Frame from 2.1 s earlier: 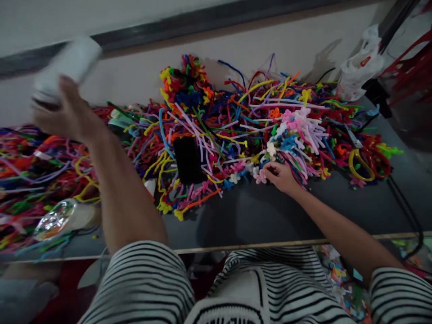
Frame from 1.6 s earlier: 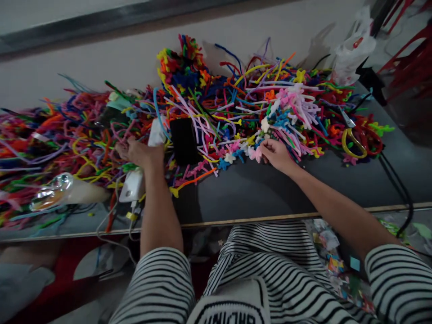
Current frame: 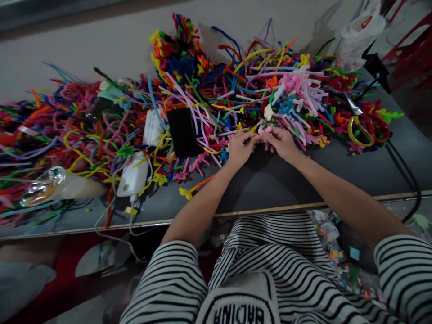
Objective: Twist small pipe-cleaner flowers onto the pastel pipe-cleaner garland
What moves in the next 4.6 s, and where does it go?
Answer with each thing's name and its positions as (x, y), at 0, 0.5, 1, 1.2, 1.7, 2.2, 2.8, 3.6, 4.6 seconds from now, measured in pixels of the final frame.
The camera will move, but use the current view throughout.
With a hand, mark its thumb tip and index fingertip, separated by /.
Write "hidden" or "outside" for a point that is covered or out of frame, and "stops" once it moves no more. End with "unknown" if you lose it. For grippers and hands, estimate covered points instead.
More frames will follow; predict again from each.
small pink pipe-cleaner flower: (265, 131) (266, 134) (264, 135) (264, 135) (268, 132) (264, 135) (264, 140) (263, 133) (262, 135)
left hand: (259, 134)/(259, 139) (261, 138)/(261, 140) (262, 139)/(258, 137) (261, 139)/(259, 134) (262, 140)/(267, 134) (258, 135)/(263, 132) (264, 146)/(264, 133) (221, 169)/(220, 172) unknown

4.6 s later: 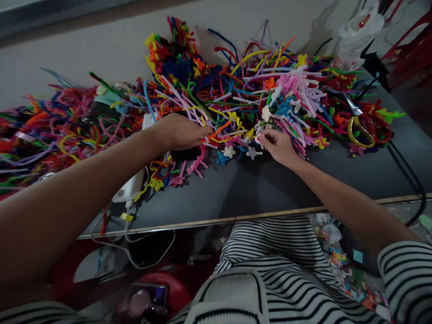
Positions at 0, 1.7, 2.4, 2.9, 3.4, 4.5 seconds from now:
small pink pipe-cleaner flower: (259, 138) hidden (259, 136) (251, 136) (254, 137) (254, 139)
right hand: (257, 136)/(257, 139) (259, 140)/(256, 141) (258, 134)/(254, 131) (254, 141)/(252, 131) (256, 136)/(257, 139) (257, 141)/(258, 143)

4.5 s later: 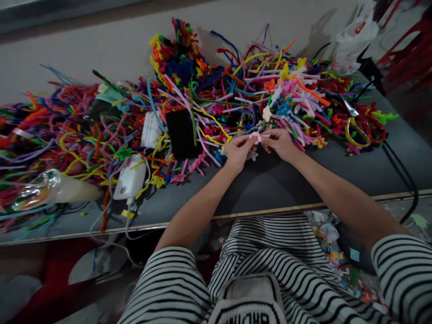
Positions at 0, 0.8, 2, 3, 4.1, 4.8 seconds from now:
left hand: (257, 135)/(257, 138) (257, 134)/(257, 133) (258, 136)/(259, 135) (260, 137)/(259, 138) (250, 127)/(254, 132) (260, 136)/(259, 141)
right hand: (259, 139)/(260, 142) (259, 135)/(260, 139) (257, 140)/(255, 137) (259, 134)/(261, 136) (260, 132)/(259, 130) (260, 135)/(259, 135)

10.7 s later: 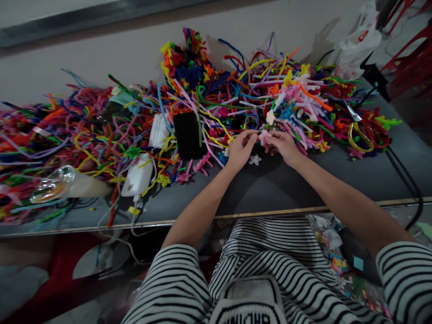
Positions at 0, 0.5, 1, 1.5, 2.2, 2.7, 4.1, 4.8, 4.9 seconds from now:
small pink pipe-cleaner flower: (263, 137) (264, 136) (263, 136) (264, 134) (262, 141) (259, 152) (260, 152) (257, 154) (259, 151)
left hand: (258, 133)/(259, 133) (260, 137)/(259, 140) (257, 134)/(258, 137) (236, 130)/(235, 119) (199, 152)/(186, 154) (224, 148)/(225, 148) (217, 113)/(223, 132) (253, 153)/(245, 155) (266, 160)/(257, 161)
right hand: (262, 137)/(262, 140) (266, 132)/(265, 138) (264, 134)/(264, 134) (266, 131)/(265, 132) (263, 141)/(267, 143) (260, 153)/(263, 157) stops

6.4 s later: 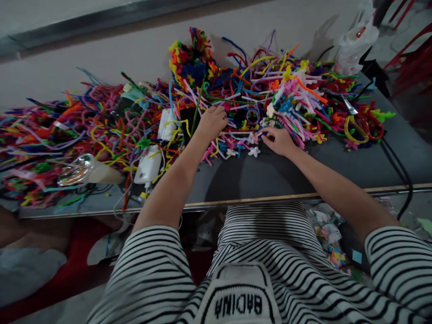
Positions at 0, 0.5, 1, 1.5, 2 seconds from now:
lavender pipe cleaner: hidden (182, 30) (260, 126) (268, 127) (272, 124)
left hand: (229, 124)/(229, 127) (155, 7)/(168, 16) (261, 113)/(261, 116) (254, 119)/(260, 124) (269, 131)/(270, 137)
right hand: (262, 138)/(258, 134) (262, 137)/(258, 128) (263, 130)/(263, 138) (265, 124)/(266, 130) (274, 117)/(272, 123)

